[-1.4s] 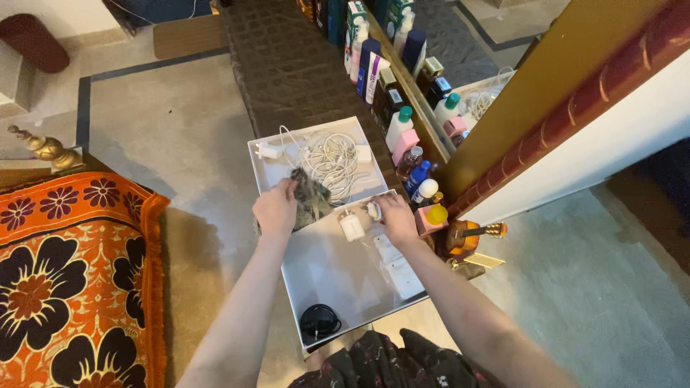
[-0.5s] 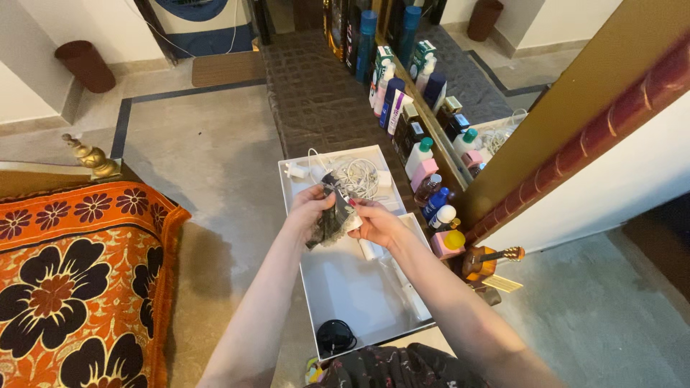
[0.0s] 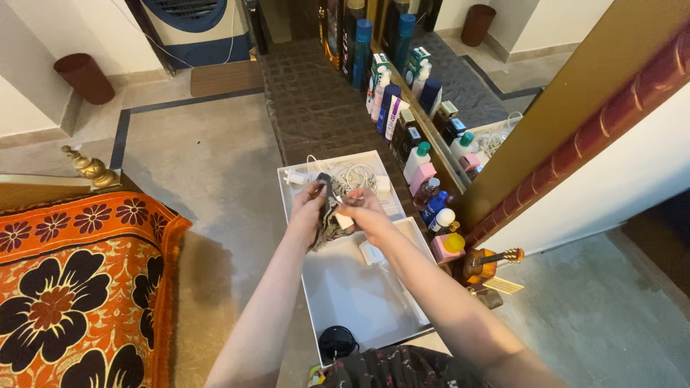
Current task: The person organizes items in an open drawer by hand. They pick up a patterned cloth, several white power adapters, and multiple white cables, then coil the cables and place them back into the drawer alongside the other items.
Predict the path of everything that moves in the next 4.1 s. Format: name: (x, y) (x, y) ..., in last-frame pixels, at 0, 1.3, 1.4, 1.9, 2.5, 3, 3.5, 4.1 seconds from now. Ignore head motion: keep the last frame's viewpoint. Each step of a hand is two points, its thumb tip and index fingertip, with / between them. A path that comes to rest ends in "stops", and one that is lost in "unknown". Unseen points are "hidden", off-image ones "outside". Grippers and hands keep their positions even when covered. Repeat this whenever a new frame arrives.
dark patterned cloth: (327, 218) (324, 211) (323, 210) (326, 208) (329, 212) (327, 219) (329, 226) (341, 225)
long white two-pin adapter: (344, 219) (335, 175) (335, 176) (336, 158) (321, 168) (316, 175) (324, 174) (337, 174)
left hand: (327, 189)/(330, 182) (323, 167)/(315, 155) (323, 167)/(314, 155) (318, 164)/(317, 162) (303, 170)/(302, 175) (311, 188)/(309, 187) (302, 180)/(306, 179) (322, 174)/(320, 174)
right hand: (342, 207)/(351, 197) (331, 192)/(334, 165) (332, 192)/(334, 165) (341, 163)/(341, 156) (324, 173)/(327, 166) (324, 188)/(326, 175) (335, 176)/(336, 168) (347, 175)/(345, 171)

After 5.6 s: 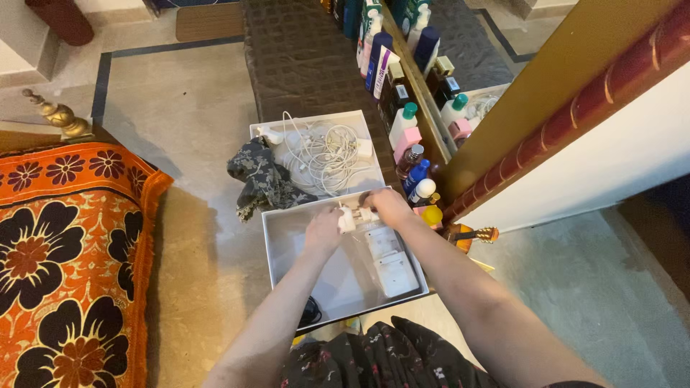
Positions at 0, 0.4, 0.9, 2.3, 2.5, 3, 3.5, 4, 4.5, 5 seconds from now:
dark patterned cloth: (263, 179) (263, 179) (263, 179) (269, 184) (267, 186) (259, 178) (271, 184) (249, 164) (260, 185) (269, 178)
long white two-pin adapter: (368, 214) (365, 209) (365, 206) hidden hidden hidden hidden hidden (382, 205) (382, 205)
white three-pin adapter: (272, 137) (272, 137) (272, 137) (264, 134) (261, 139) (257, 126) (291, 123) (269, 158) (278, 158) (286, 145)
left hand: (338, 229)/(342, 213) (343, 231)/(341, 206) (347, 216)/(344, 202) (255, 178)/(247, 170) (249, 169)/(247, 169) (227, 159)/(238, 163) (248, 165)/(262, 165) (239, 135)/(255, 129) (267, 144)/(265, 147) (246, 148)/(253, 143)
right hand: (376, 207)/(364, 207) (375, 211)/(366, 202) (365, 188)/(357, 186) (277, 157)/(271, 138) (270, 159)/(270, 139) (266, 139)/(273, 130) (310, 118)/(300, 123) (283, 155)/(281, 155) (287, 161)/(287, 150) (287, 154)/(294, 138)

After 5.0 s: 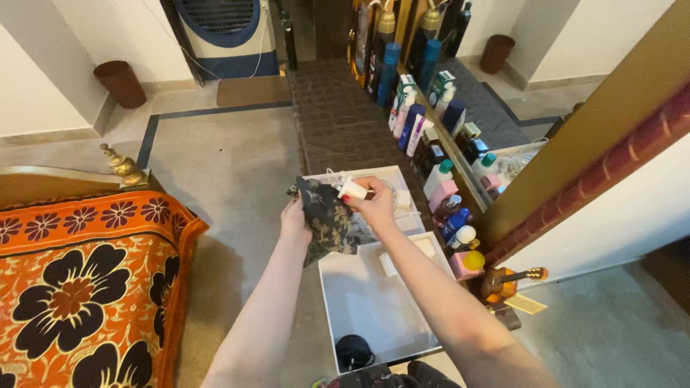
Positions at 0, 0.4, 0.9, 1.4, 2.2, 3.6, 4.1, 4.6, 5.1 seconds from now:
dark patterned cloth: (327, 219) (343, 228) (341, 221) (351, 240) (334, 221) (341, 225) (308, 194) (329, 221) (327, 216)
white three-pin adapter: (353, 190) (342, 191) (358, 186) (363, 204) (362, 198) (345, 188) (347, 185) (364, 213) (374, 263)
left hand: (303, 192)/(308, 188) (326, 193)/(330, 190) (309, 193)/(320, 192) (344, 194)/(345, 196) (307, 211)/(323, 201) (332, 200)/(330, 193) (284, 168)/(278, 164) (326, 220)/(314, 212) (333, 224)/(331, 222)
right hand: (346, 198)/(352, 184) (344, 201)/(340, 188) (354, 198)/(374, 166) (355, 215)/(366, 189) (361, 210)/(369, 192) (351, 204)/(348, 187) (351, 200)/(353, 181) (363, 227)/(372, 209) (368, 277)/(384, 262)

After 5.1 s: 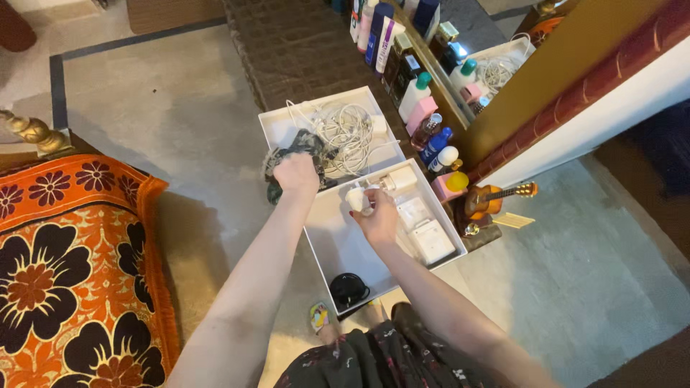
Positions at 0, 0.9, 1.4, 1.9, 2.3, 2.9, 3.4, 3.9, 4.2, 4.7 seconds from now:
dark patterned cloth: (299, 157) (300, 170) (300, 170) (300, 170) (300, 170) (290, 175) (315, 164) (309, 166) (305, 171) (300, 178)
white square adapter: (378, 125) (378, 125) (378, 125) (378, 125) (373, 128) (369, 124) (365, 121) (319, 144) (313, 147) (305, 144)
left hand: (306, 166)/(304, 164) (342, 218)/(346, 205) (345, 220)/(348, 200) (360, 165)/(361, 150) (360, 147)/(361, 133) (329, 157)/(330, 144) (302, 164)/(294, 161) (292, 138)/(298, 127) (301, 143)/(298, 131) (278, 126)/(281, 124)
right hand: (352, 214)/(366, 197) (353, 228)/(350, 211) (359, 222)/(352, 208) (380, 164)/(376, 153) (380, 140)/(375, 113) (377, 142)/(380, 121) (358, 130)/(360, 113) (317, 161)/(312, 123) (317, 161)/(313, 111) (304, 163)/(306, 118)

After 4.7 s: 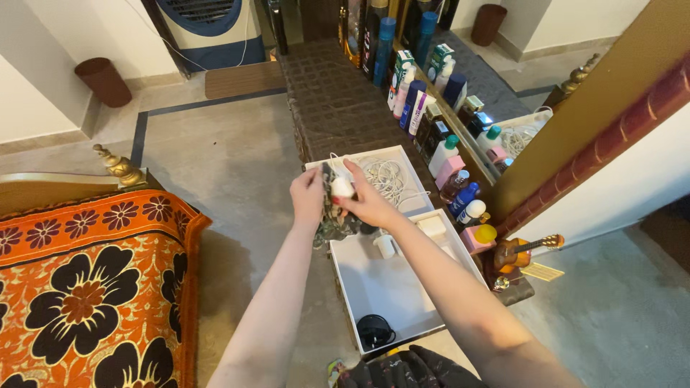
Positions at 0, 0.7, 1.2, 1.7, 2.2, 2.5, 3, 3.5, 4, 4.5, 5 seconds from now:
dark patterned cloth: (335, 216) (342, 212) (340, 213) (341, 210) (345, 210) (338, 211) (338, 203) (340, 216) (344, 209) (332, 177) (326, 194)
white square adapter: (342, 188) (344, 177) (339, 171) (344, 166) (352, 175) (341, 180) (336, 171) (334, 173) (346, 168) (370, 180) (372, 248)
left hand: (320, 170)/(323, 169) (329, 177)/(334, 177) (323, 179)/(326, 170) (335, 171)/(327, 156) (339, 172)/(343, 168) (323, 171)/(329, 172) (343, 189)/(323, 163) (332, 189)/(326, 178) (326, 180)/(324, 179) (298, 143)/(301, 130) (337, 220)/(343, 203)
right hand: (340, 203)/(345, 165) (342, 189)/(340, 180) (352, 172)/(348, 170) (348, 174)/(345, 178) (355, 171)/(349, 174) (350, 172)/(338, 178) (348, 167)/(340, 169) (343, 167)/(339, 174) (353, 161)/(351, 169) (378, 181)/(377, 179) (374, 246)/(382, 243)

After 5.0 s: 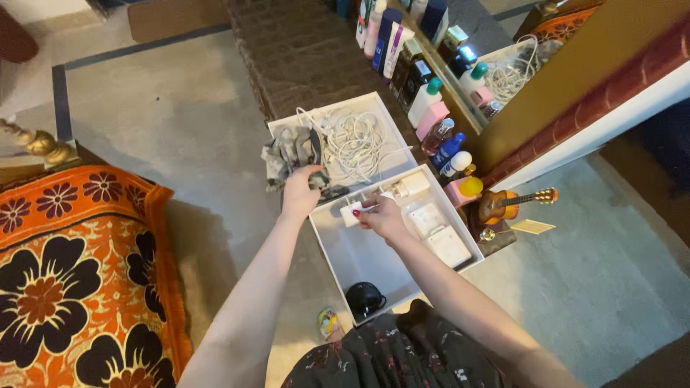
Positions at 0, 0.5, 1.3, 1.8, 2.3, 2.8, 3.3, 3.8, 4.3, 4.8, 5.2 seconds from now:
dark patterned cloth: (295, 160) (295, 168) (295, 168) (295, 168) (295, 168) (290, 163) (304, 177) (267, 163) (321, 160) (328, 173) (300, 169)
tangled white cable: (351, 142) (351, 142) (351, 142) (351, 142) (351, 142) (351, 142) (360, 126) (356, 128) (381, 138) (362, 127) (361, 142)
left hand: (312, 188)/(316, 168) (328, 226)/(333, 217) (344, 235)/(337, 216) (342, 227)/(347, 208) (346, 226)/(344, 209) (321, 180)/(297, 152) (280, 169)/(273, 161) (217, 142)/(214, 137) (289, 112)/(294, 104) (327, 136)/(326, 129) (264, 113)/(273, 114)
right hand: (355, 212)/(362, 206) (354, 227)/(358, 219) (372, 225)/(363, 204) (370, 224)/(359, 199) (368, 213)/(361, 194) (366, 156)/(360, 147) (333, 167)/(333, 149) (336, 110)/(335, 111) (340, 80)/(339, 81) (328, 91)/(333, 90) (333, 88)/(328, 87)

